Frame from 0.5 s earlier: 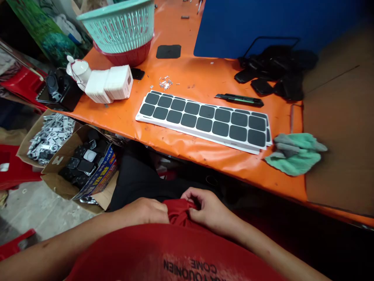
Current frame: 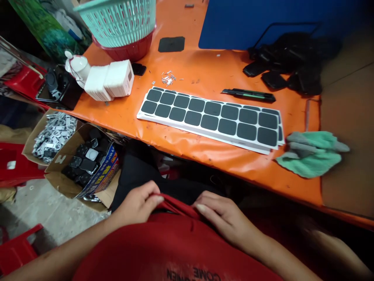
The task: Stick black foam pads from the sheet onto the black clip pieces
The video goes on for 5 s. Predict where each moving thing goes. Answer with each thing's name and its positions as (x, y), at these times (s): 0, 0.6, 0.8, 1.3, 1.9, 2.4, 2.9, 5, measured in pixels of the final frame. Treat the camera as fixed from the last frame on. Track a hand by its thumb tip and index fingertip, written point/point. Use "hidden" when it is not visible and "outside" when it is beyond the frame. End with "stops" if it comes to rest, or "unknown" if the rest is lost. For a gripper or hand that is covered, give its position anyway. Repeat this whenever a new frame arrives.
left hand: (161, 194)/(156, 200) (176, 202)/(173, 197) (170, 223)/(173, 209) (172, 213)/(172, 205) (174, 219)/(168, 217) (174, 221)/(175, 210) (178, 216)/(177, 209) (144, 183)/(150, 185)
right hand: (198, 207)/(190, 212) (185, 222)/(184, 213) (190, 223)/(187, 213) (185, 212)/(180, 206) (189, 218)/(181, 217) (187, 219)/(186, 210) (188, 215)/(186, 207) unknown

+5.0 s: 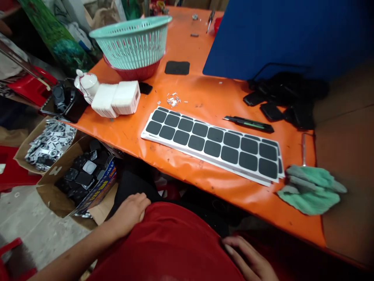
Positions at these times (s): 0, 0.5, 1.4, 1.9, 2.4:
left hand: (143, 206)/(149, 208) (131, 178)/(138, 170) (124, 156)/(141, 147) stops

